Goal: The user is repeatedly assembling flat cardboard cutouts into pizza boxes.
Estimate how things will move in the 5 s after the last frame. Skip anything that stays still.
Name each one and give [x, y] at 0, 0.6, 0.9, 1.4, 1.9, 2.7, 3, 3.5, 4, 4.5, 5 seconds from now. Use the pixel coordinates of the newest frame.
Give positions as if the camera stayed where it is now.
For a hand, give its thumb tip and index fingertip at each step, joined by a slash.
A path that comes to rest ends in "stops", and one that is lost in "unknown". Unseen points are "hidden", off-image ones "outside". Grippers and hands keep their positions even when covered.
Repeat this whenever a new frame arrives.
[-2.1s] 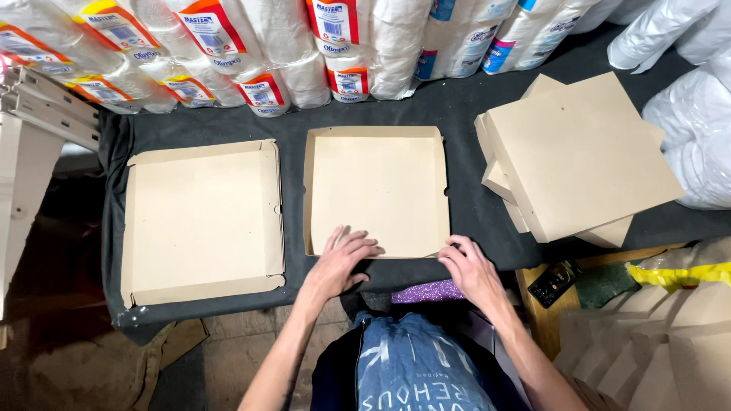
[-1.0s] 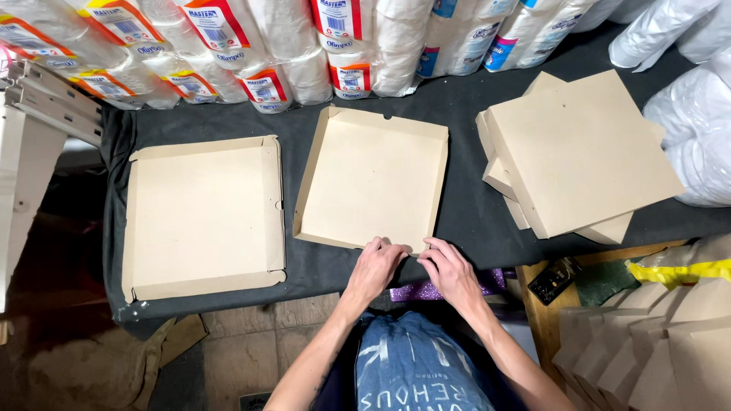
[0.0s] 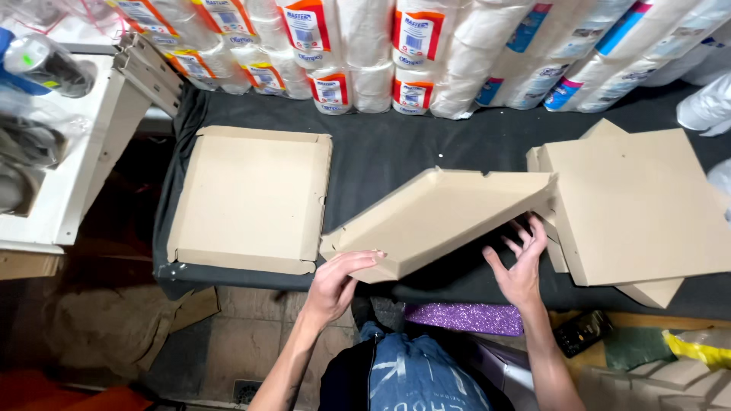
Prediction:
brown cardboard pizza box tray: [434, 223] [297, 232] [261, 181] [260, 199] [261, 203] [254, 195] stops
brown cardboard pizza box tray: [634, 205] [634, 205] [634, 205] [634, 205] [634, 205] [634, 205] [643, 196] [584, 221] [459, 236] [440, 226] [420, 210]
left hand: [360, 268]/[384, 264] [215, 233]/[190, 211] [174, 170]/[146, 151] [184, 190]/[159, 204] [197, 223]/[170, 203] [331, 216]/[319, 192] [503, 275]/[506, 254] [529, 213]/[516, 210] [386, 219]/[388, 222] [344, 217]/[351, 207] [379, 220]/[369, 200]
right hand: [486, 248]/[527, 222] [359, 220]/[367, 199] [305, 184]/[329, 163] [284, 232]/[319, 195] [290, 238]/[318, 197] [472, 230]/[475, 230] [615, 272]/[607, 290] [582, 301]/[581, 303] [541, 260]/[532, 246] [519, 230]/[513, 210] [479, 249]/[484, 223]

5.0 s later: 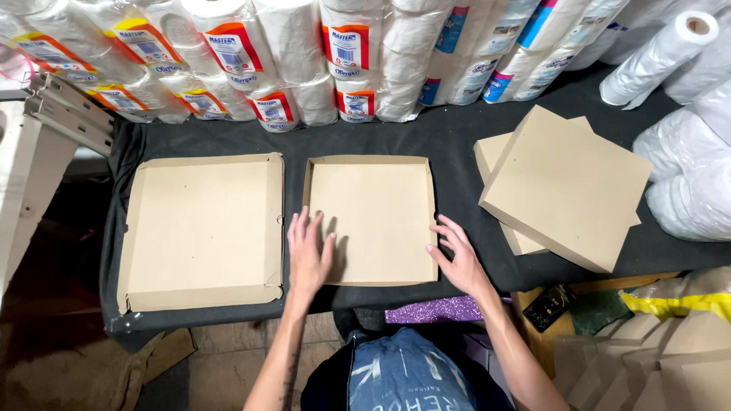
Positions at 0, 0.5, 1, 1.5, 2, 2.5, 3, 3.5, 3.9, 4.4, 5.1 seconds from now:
brown cardboard pizza box tray: [371, 220] [365, 206] [371, 207] [367, 202] [370, 196] [373, 202] [385, 208] [377, 198] [378, 195] [386, 204] [376, 193]
left hand: [332, 236]/[320, 217] [409, 268]/[401, 268] [388, 287]/[390, 269] [363, 282]/[347, 269] [401, 266]/[392, 268] [398, 271]/[397, 271] [308, 289]/[328, 257] [401, 276]/[387, 273] [410, 266]/[401, 271] [363, 293]/[372, 263] [396, 272]/[386, 266]
right hand: [432, 250]/[434, 224] [428, 271]/[427, 269] [443, 267]/[443, 266] [417, 273]/[416, 269] [418, 272]/[414, 272] [425, 273]/[425, 272] [462, 264]/[462, 262] [415, 290]/[414, 283] [421, 272]/[421, 270] [451, 275]/[452, 272] [402, 286]/[401, 277]

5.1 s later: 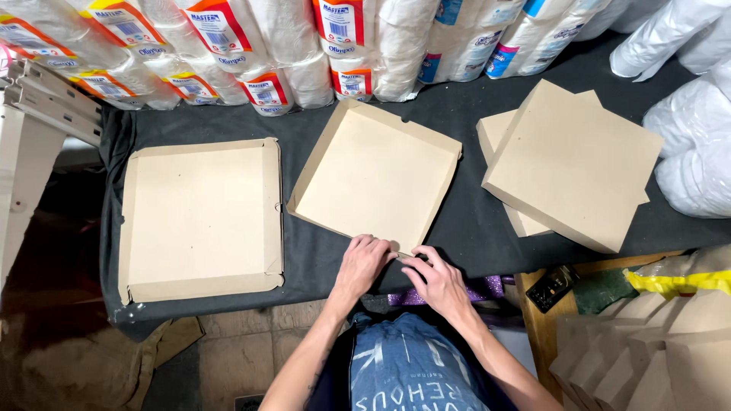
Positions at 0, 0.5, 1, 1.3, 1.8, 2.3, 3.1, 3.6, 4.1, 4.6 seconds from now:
brown cardboard pizza box tray: [376, 178] [375, 177] [378, 188] [405, 206] [303, 264] [207, 217] [206, 220] [201, 216] stops
brown cardboard pizza box tray: [572, 164] [572, 164] [572, 164] [572, 164] [572, 164] [572, 164] [572, 164] [572, 164] [560, 169] [535, 181]
left hand: [398, 258]/[388, 252] [401, 255]/[396, 257] [374, 257]/[385, 245] [321, 287]/[334, 276] [226, 315]/[206, 293] [113, 222]/[88, 208] [150, 224]/[129, 214] [216, 217]/[191, 202] [456, 223]/[455, 203] [500, 178]/[483, 163]
right hand: [404, 272]/[403, 264] [414, 261]/[413, 260] [433, 264]/[432, 262] [443, 222]/[484, 189] [362, 222]/[365, 221] [251, 218]/[271, 198] [250, 276]/[259, 227] [292, 274]/[290, 246] [601, 241]/[623, 259] [622, 233]/[633, 233]

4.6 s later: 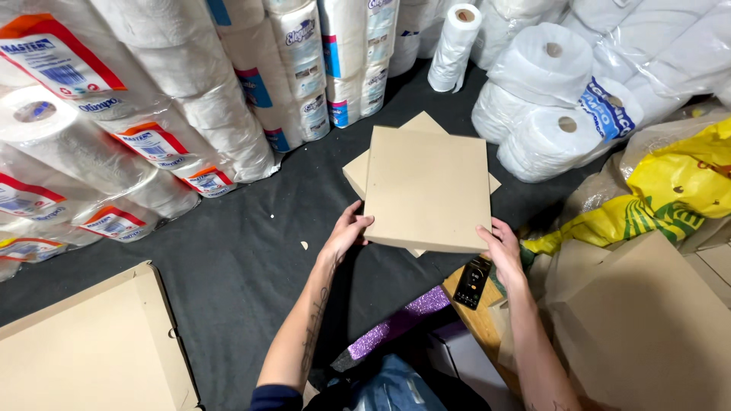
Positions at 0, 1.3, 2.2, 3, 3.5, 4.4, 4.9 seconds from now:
brown cardboard pizza box tray: [428, 188] [277, 272] [273, 272] [285, 261] [273, 256] [289, 255] [291, 246]
left hand: [371, 214]/[357, 204] [196, 339]/[186, 308] [329, 315]/[322, 325] [275, 361]/[256, 348] [316, 314]/[311, 320] [276, 369]/[279, 330] [294, 339]/[284, 336]
right hand: [481, 224]/[493, 218] [336, 291]/[328, 265] [337, 315]/[341, 312] [353, 284]/[351, 280] [338, 314]/[338, 310] [367, 294]/[367, 293] [317, 337]/[314, 329]

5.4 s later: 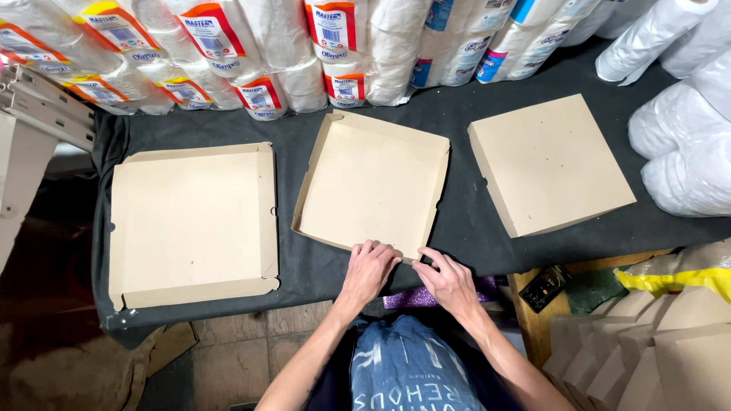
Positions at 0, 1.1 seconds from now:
left hand: [402, 260]/[397, 263] [349, 263]/[343, 254]
right hand: [418, 265]/[414, 265] [434, 251]/[435, 250]

